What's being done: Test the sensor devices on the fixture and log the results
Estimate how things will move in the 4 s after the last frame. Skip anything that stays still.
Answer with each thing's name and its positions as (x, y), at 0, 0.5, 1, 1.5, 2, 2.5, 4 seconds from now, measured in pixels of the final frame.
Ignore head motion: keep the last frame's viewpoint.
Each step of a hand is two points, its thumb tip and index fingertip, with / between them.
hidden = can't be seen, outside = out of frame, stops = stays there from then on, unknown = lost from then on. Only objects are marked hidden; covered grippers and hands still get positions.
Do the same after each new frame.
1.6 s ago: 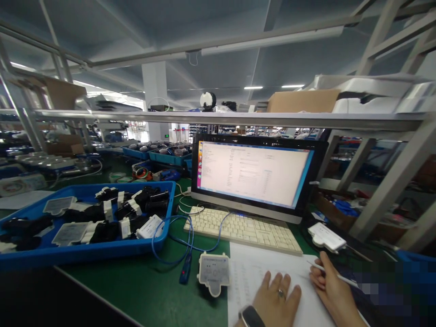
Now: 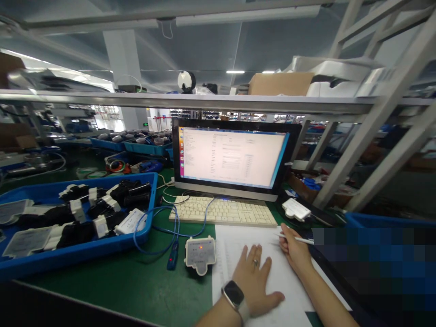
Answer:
white pen: (297, 239) (292, 238) (285, 236) (284, 237) (286, 236) (287, 237) (296, 239)
right hand: (280, 223)/(281, 233) (272, 232)/(281, 243) (270, 235)/(276, 243) (271, 236)/(277, 243) (273, 235)/(280, 243) (273, 235)/(279, 243) (285, 235)/(289, 235)

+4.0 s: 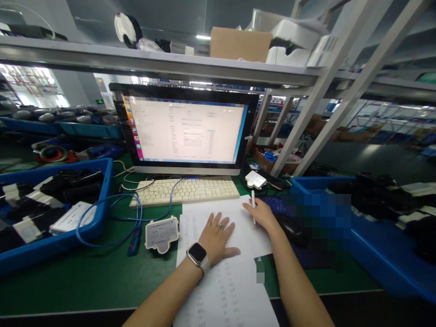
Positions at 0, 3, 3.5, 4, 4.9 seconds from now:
white pen: (253, 205) (242, 211) stops
black sensor device with white cap: hidden outside (427, 210) (294, 191) outside
right hand: (245, 204)/(248, 203) (421, 223)/outside (424, 229)/outside (301, 201)/(298, 182) (210, 211)/(209, 196)

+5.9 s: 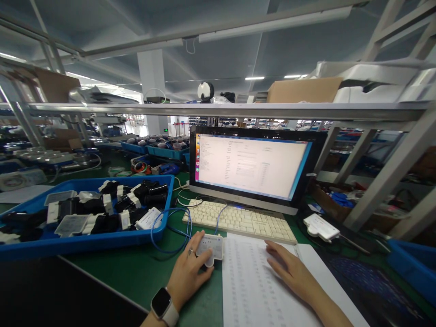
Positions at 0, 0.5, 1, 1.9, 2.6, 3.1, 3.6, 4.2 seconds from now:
right hand: (270, 259)/(264, 243) (307, 244)/(308, 250) (328, 252)/(352, 275) (325, 254)/(348, 273) stops

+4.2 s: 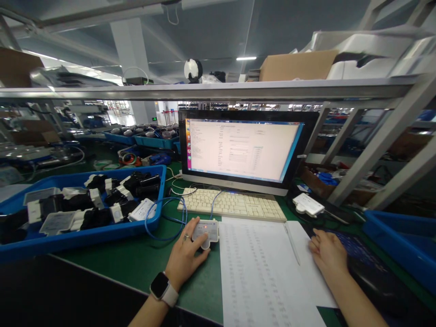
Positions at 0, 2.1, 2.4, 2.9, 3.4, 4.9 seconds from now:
black computer mouse: (368, 278) (368, 278) (368, 278) (360, 277) (359, 277) hidden
left hand: (203, 247)/(206, 237) (199, 222)/(197, 213) (198, 224)/(197, 215) (197, 231)/(197, 222) stops
right hand: (308, 227)/(327, 240) (307, 227)/(325, 239) (312, 226)/(332, 242) (350, 273)/(349, 257) (350, 274)/(343, 257) unknown

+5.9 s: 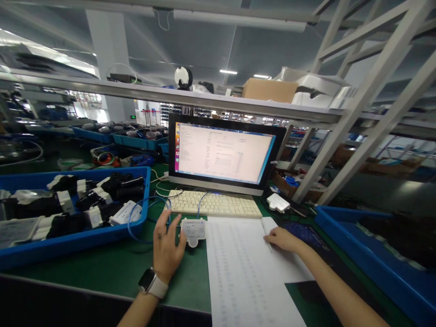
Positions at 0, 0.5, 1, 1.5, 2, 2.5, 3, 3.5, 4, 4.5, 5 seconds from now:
white pen: (266, 236) (281, 226) (267, 229) (266, 231) (268, 232) (268, 232) (268, 232) (275, 229) (281, 232) stops
left hand: (184, 233)/(184, 219) outside/(243, 288) (270, 283)/(258, 253) unknown
right hand: (264, 237)/(274, 243) (265, 226)/(263, 226) (253, 226)/(258, 231) (254, 230)/(259, 235) (254, 230)/(260, 236) (255, 230)/(260, 236) (256, 230)/(261, 236) (258, 226)/(264, 234) (262, 224)/(268, 233) stops

